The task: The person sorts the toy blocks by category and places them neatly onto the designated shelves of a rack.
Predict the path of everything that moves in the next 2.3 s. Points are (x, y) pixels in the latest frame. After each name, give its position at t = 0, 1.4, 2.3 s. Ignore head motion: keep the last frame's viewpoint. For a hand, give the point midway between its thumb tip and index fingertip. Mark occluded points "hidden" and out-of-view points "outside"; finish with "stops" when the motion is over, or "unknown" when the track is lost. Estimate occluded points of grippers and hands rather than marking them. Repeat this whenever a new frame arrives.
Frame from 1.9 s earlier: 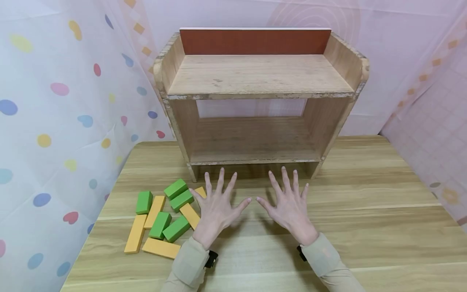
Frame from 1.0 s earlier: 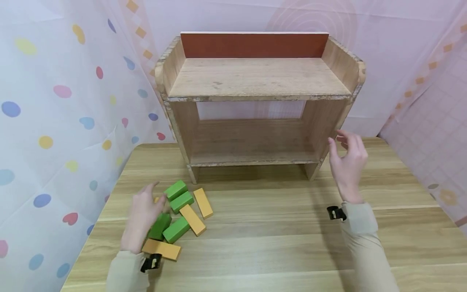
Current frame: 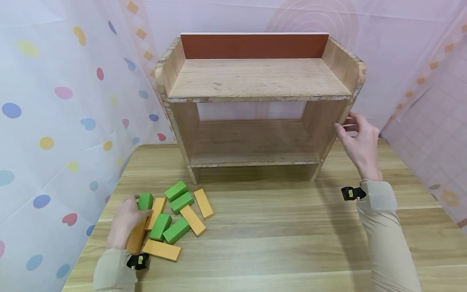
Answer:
green rectangular block: (145, 202) (163, 164) (248, 111)
left hand: (135, 202) (152, 167) (234, 116)

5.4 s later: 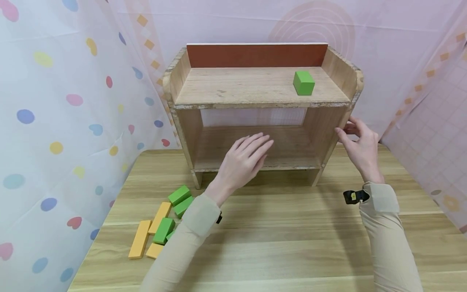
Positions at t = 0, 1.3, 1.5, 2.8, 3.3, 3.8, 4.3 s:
green rectangular block: (180, 195) (180, 195) (180, 195) (180, 193) (184, 183) (194, 176) (212, 161)
left hand: (258, 147) (180, 185) (173, 187) (169, 193) (172, 185) (182, 178) (200, 164)

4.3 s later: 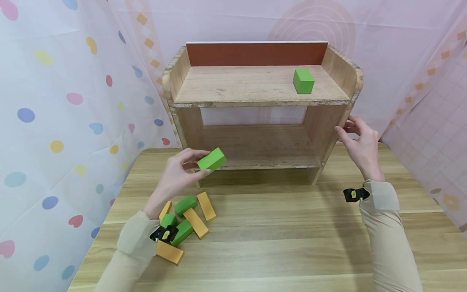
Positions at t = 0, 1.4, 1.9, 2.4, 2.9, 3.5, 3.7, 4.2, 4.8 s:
green rectangular block: (212, 160) (257, 103) (266, 94) (272, 90) (274, 88) (279, 82) stops
left hand: (199, 162) (241, 105) (251, 97) (260, 93) (264, 103) (273, 96) (275, 95) (273, 102) (240, 148)

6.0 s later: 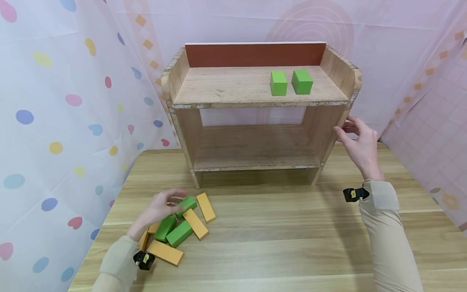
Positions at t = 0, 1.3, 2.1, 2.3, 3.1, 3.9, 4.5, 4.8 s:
green rectangular block: (187, 205) (186, 197) (199, 175) (204, 168) (227, 136) (243, 102) (251, 92) (254, 91)
left hand: (178, 199) (176, 195) (187, 175) (192, 168) (214, 138) (229, 104) (240, 94) (244, 94)

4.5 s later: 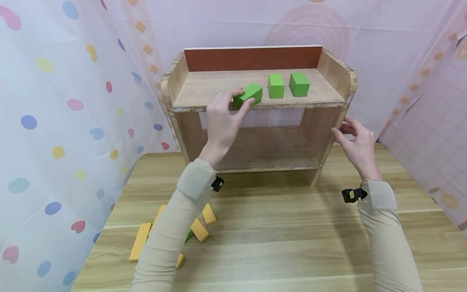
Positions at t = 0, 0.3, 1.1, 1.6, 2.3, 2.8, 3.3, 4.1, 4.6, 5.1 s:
green rectangular block: (249, 95) (252, 94) (252, 88) stops
left hand: (239, 96) (242, 97) (246, 102) (254, 97) (248, 113) (222, 144) (193, 177) (179, 219) (178, 226) (176, 232)

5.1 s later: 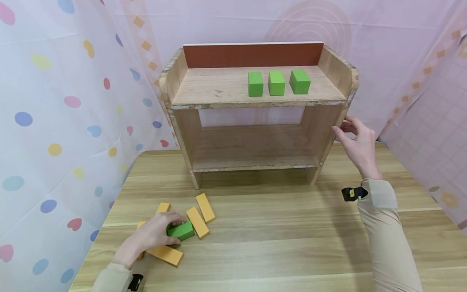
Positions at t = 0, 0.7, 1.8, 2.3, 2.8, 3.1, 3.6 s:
green rectangular block: (181, 231) (182, 228) (205, 168) (212, 128) (221, 104) (224, 93) (225, 93)
left hand: (175, 230) (175, 225) (195, 168) (199, 127) (209, 103) (213, 97) (214, 95)

